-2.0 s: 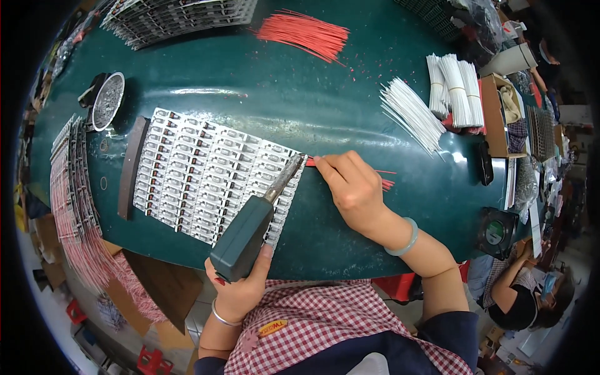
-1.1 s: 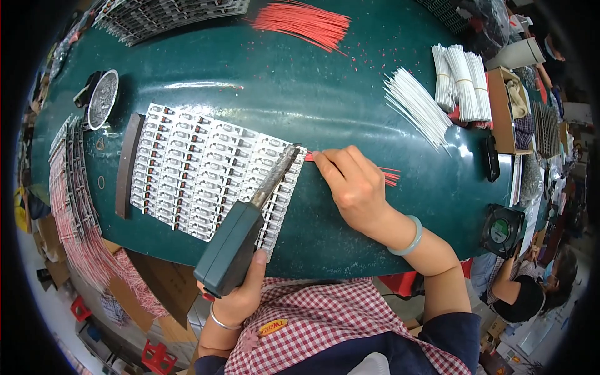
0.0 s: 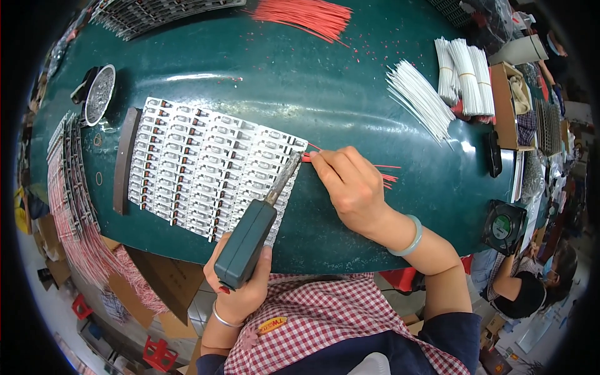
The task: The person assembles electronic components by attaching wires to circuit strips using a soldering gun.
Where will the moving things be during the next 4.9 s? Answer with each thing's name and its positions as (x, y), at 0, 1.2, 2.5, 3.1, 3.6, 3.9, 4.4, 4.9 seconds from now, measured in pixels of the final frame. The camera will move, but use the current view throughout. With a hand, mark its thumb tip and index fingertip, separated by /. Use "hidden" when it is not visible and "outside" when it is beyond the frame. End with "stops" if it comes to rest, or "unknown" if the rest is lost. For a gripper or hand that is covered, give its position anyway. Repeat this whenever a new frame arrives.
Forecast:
dark green soldering gun: (249, 235) (243, 246) (240, 257) (240, 259) (239, 263) (248, 259) (236, 268) (246, 261)
small bunch of red wires: (351, 169) (348, 174) (344, 185) (346, 184) (342, 194) stops
left hand: (264, 250)/(257, 238) (259, 258)/(251, 245) (258, 267)/(248, 255) (259, 268)/(250, 257) (257, 271)/(246, 260) (260, 272)/(253, 262) (256, 274)/(247, 264) (261, 271)/(252, 261)
right hand: (325, 173)/(319, 153) (323, 181)/(318, 162) (320, 190)/(314, 171) (317, 189)/(313, 172) (319, 195)/(311, 180) stops

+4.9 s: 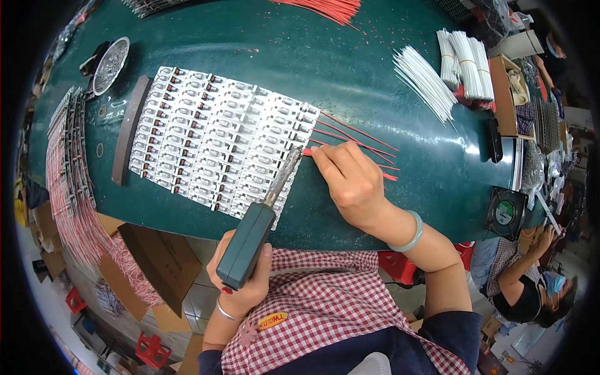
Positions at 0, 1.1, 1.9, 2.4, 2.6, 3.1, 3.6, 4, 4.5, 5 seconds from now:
dark green soldering gun: (249, 237) (228, 247) (238, 252) (242, 252) (249, 249) (238, 257) (242, 257) (249, 255) (238, 265) (245, 261)
small bunch of red wires: (351, 164) (347, 175) (346, 177) (344, 181) (343, 181) (344, 181) (342, 188) (341, 188) (340, 189) (339, 196)
left hand: (265, 249)/(256, 236) (257, 263)/(242, 242) (262, 263)/(250, 245) (264, 264)/(252, 249) (266, 264)/(257, 252) (261, 267)/(250, 252) (261, 269)/(249, 255) (263, 269)/(253, 255) (261, 271)/(250, 259) (260, 275)/(252, 262)
right hand: (327, 166)/(320, 149) (321, 177)/(317, 159) (321, 176)/(315, 159) (320, 185)/(313, 168) (319, 183)/(312, 167) (318, 184)/(313, 167) (317, 189)/(310, 175) (315, 190)/(309, 174) (316, 190)/(309, 175) (312, 196)/(305, 182)

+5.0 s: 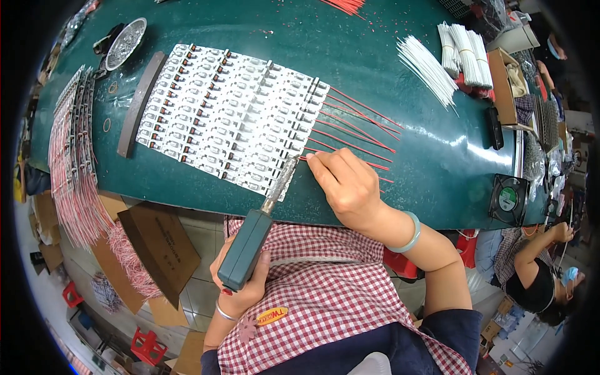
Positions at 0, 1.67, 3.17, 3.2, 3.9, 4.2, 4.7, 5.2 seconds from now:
dark green soldering gun: (248, 242) (240, 249) (241, 170) (244, 171) (240, 180) (243, 179) (217, 165) (256, 160)
single red wire: (367, 108) (367, 108) (363, 117) (364, 118) (363, 120) (363, 119) (367, 117) (367, 114)
left hand: (264, 256)/(255, 243) (260, 261)/(252, 250) (264, 198)/(246, 169) (266, 199)/(249, 171) (268, 202)/(256, 176) (266, 205)/(253, 178) (256, 188)/(237, 160) (276, 189)/(267, 169)
right hand: (320, 172)/(314, 156) (317, 176)/(312, 164) (334, 107)/(338, 102) (333, 107)/(337, 103) (330, 107)/(336, 103) (331, 107)/(336, 103) (355, 38)/(358, 33) (338, 102)/(343, 98)

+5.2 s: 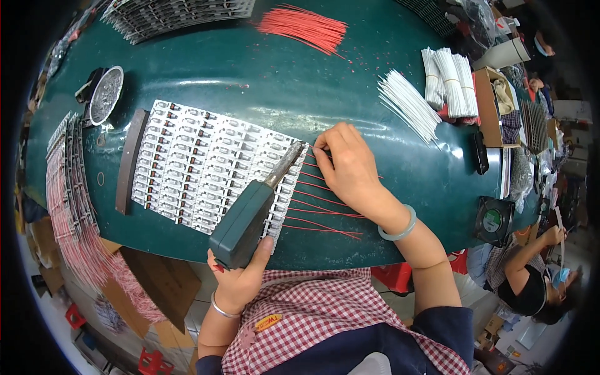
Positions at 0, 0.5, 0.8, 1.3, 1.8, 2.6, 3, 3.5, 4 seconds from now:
dark green soldering gun: (246, 217) (256, 213) (246, 215) (216, 226) (180, 247) (173, 271) (190, 287) (237, 291) (247, 293)
small bunch of red wires: hidden hidden hidden hidden (304, 19) (353, 72) (355, 165) (321, 229) (321, 232)
left hand: (266, 242)/(256, 223) (274, 235)/(266, 223) (267, 237)/(256, 220) (249, 245)/(232, 222) (215, 257)/(189, 238) (204, 285)/(192, 261) (213, 305)/(193, 274) (253, 297)/(243, 288) (257, 297)/(251, 291)
right hand: (318, 150)/(323, 146) (317, 147)/(320, 145) (318, 147)/(321, 146) (316, 125)/(319, 124) (295, 28)/(293, 27) (337, 99)/(333, 98) (331, 170)/(320, 164) (301, 230)/(290, 224) (299, 236)/(291, 225)

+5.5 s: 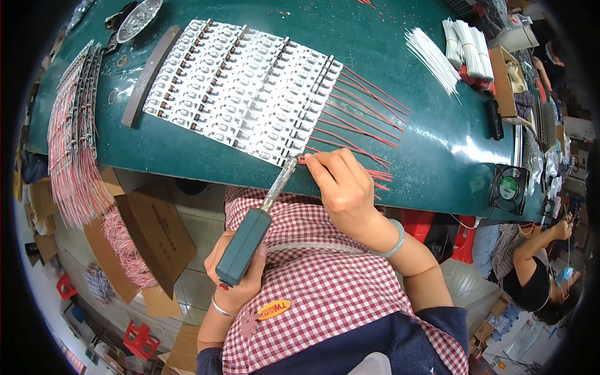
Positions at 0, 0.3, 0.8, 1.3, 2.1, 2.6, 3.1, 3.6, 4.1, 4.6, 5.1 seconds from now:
dark green soldering gun: (247, 240) (236, 247) (244, 246) (231, 253) (212, 220) (216, 219) (219, 222) (222, 215) (254, 160) (286, 143) (288, 145)
small bunch of red wires: (346, 169) (345, 171) (341, 178) (343, 177) outside stops
small bunch of white wires: hidden hidden hidden hidden hidden (431, 63) (432, 58) (413, 58) (391, 86) (383, 94) (381, 93)
left hand: (260, 249)/(252, 241) (254, 252)/(246, 242) (256, 253)/(249, 242) (254, 257)/(243, 246) (234, 227)/(221, 208) (237, 225)/(227, 204) (240, 229)/(231, 208) (252, 220)/(235, 192) (279, 178)/(264, 149) (304, 158)/(295, 149) (304, 161)/(295, 152)
right hand: (316, 174)/(313, 157) (316, 174)/(313, 156) (312, 183)/(310, 164) (312, 182)/(310, 164) (329, 2)/outside (422, 59)/(422, 54) (431, 54)/(426, 46) (389, 81)/(386, 75) (369, 90)/(361, 74) (358, 100)/(351, 77) (355, 100)/(349, 77)

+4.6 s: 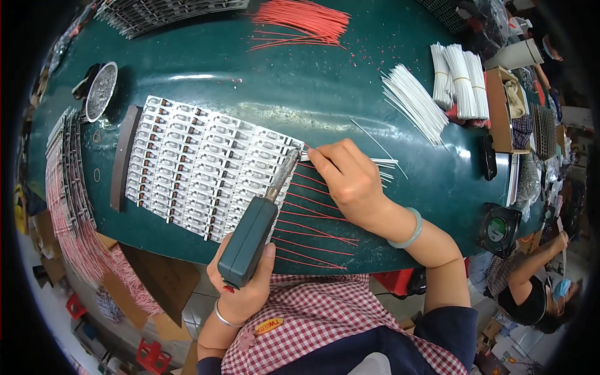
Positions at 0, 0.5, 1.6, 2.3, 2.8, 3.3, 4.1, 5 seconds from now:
dark green soldering gun: (251, 232) (255, 232) (253, 232) (248, 236) (254, 232) (239, 242) (249, 244) (243, 254)
left hand: (269, 245)/(260, 237) (270, 246)/(261, 240) (270, 245)/(262, 236) (266, 246)/(258, 238) (270, 245)/(263, 236) (263, 253)/(252, 243) (266, 255)/(256, 246) (262, 260)/(251, 250)

